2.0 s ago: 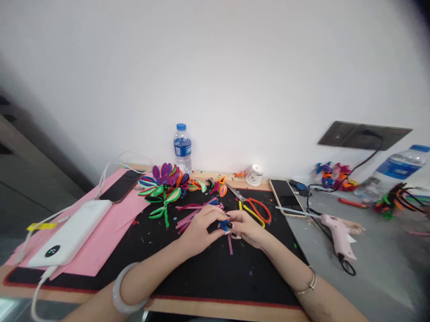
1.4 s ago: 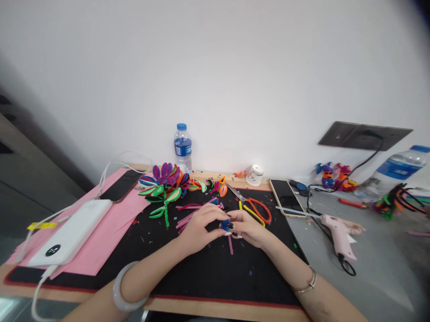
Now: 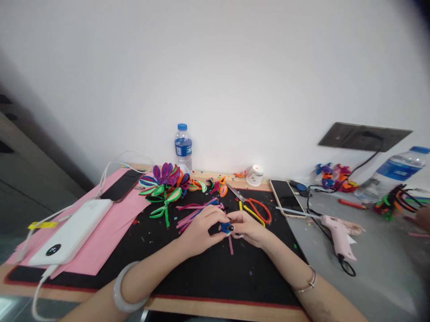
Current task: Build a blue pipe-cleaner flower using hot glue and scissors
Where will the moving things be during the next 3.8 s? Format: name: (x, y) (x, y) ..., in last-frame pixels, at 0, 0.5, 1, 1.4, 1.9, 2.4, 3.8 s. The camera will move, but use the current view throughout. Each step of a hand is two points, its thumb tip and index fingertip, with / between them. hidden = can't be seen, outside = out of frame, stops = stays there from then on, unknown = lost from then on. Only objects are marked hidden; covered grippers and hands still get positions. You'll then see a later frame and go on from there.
right hand: (228, 230)/(226, 229) (227, 228)/(225, 228) (226, 228)/(224, 229) (229, 219)/(227, 227) (226, 226)/(224, 228) stops

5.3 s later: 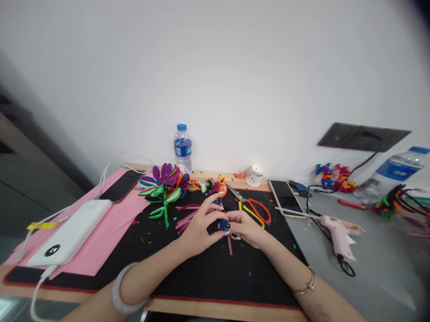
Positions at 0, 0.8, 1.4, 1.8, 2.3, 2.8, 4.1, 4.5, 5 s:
left hand: (226, 230)/(229, 222) (223, 224)/(227, 210) (216, 210)/(218, 207) (215, 210)/(218, 207) (215, 211)/(220, 208) (217, 211)/(222, 214) (216, 214)/(223, 212) (218, 217)/(224, 216) (218, 218)/(221, 219)
right hand: (226, 226)/(222, 228) (226, 229)/(222, 227) (220, 239)/(221, 234) (219, 229)/(218, 223) (223, 224)/(218, 217) (224, 224)/(219, 217) (224, 222)/(222, 207) stops

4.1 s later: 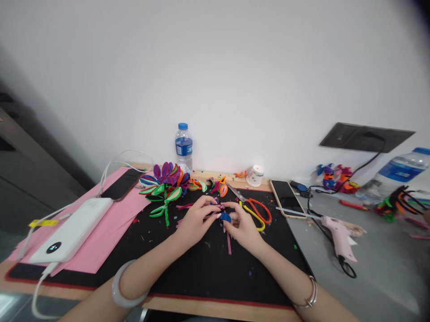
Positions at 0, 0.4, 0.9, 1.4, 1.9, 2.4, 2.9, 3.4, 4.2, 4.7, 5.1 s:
left hand: (217, 213)/(224, 212) (219, 217)/(225, 215) (219, 218)/(222, 219) (215, 210)/(221, 213) (217, 213)/(222, 216) (218, 216)/(225, 217) (217, 215)/(224, 217) (215, 215)/(223, 217) (212, 207)/(214, 215) (221, 214)/(223, 211) (221, 216)/(224, 218)

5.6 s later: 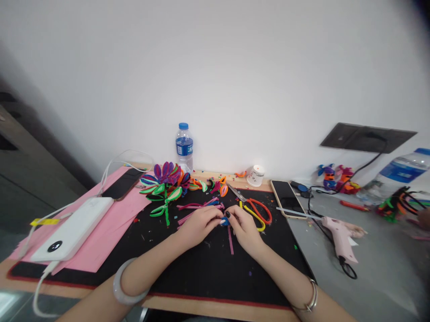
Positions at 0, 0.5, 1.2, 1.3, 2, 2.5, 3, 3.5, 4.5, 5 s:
blue pipe-cleaner flower: (224, 221) (226, 224) (216, 205) (216, 203) (218, 206) (221, 213) (219, 207) (221, 209) (215, 201) (216, 203)
left hand: (223, 220)/(224, 222) (223, 222)/(224, 225) (214, 205)/(215, 207) (213, 203)/(214, 206) (217, 205)/(217, 208) (222, 212)/(219, 217) (218, 206)/(215, 211) (219, 208)/(217, 211) (213, 201)/(214, 204) (214, 202)/(214, 206)
right hand: (229, 215)/(227, 220) (238, 204)/(237, 213) (233, 206)/(236, 214) (234, 205)/(238, 215) (233, 212)/(231, 211) (228, 218)/(227, 222) (235, 211)/(231, 212) (230, 213)/(231, 221) (241, 204)/(238, 213) (241, 204)/(234, 203)

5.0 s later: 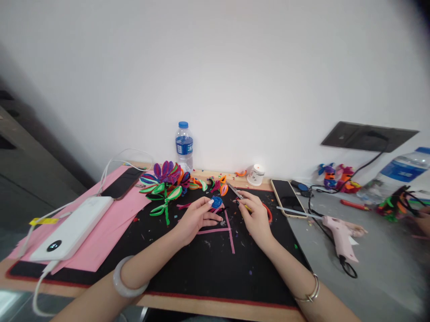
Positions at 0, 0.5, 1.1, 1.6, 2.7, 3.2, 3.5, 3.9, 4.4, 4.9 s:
blue pipe-cleaner flower: (216, 202) (219, 206) (219, 206) (219, 205) (220, 206) (219, 205) (220, 206) (223, 214) (223, 211) (220, 209)
left hand: (214, 202)/(214, 205) (216, 204)/(215, 207) (217, 204)/(217, 207) (217, 204)/(217, 207) (217, 204)/(216, 207) (217, 204)/(216, 207) (217, 205)/(217, 209) (222, 212)/(221, 216) (223, 215)/(224, 208) (222, 209)/(217, 209)
right hand: (241, 204)/(234, 203) (238, 207)/(231, 193) (242, 203)/(233, 199) (236, 211)/(230, 202) (241, 206)/(239, 193) (243, 202)/(238, 197) (241, 205)/(234, 198) (231, 215)/(224, 212) (227, 216)/(227, 220) (231, 211)/(228, 220)

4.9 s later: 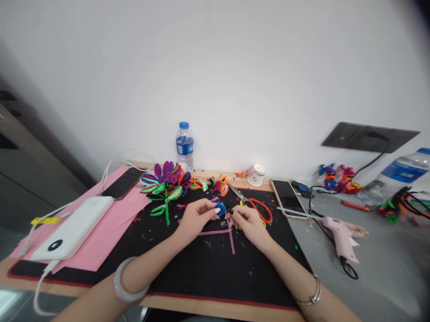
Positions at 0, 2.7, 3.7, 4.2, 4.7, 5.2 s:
blue pipe-cleaner flower: (220, 209) (211, 199) (216, 205) (217, 206) (215, 203) (218, 206)
pink hot glue gun: (340, 233) (358, 223) (299, 199) (272, 198) (247, 212) (248, 209)
left hand: (222, 209)/(218, 209) (208, 198)/(208, 194) (215, 204)/(215, 201) (216, 205)/(216, 202) (214, 203)/(214, 199) (216, 206)/(215, 201)
right hand: (232, 211)/(229, 220) (349, 228)/(370, 232) (290, 208)/(281, 202) (276, 207)/(271, 197) (255, 218)/(249, 208) (248, 218)/(243, 218)

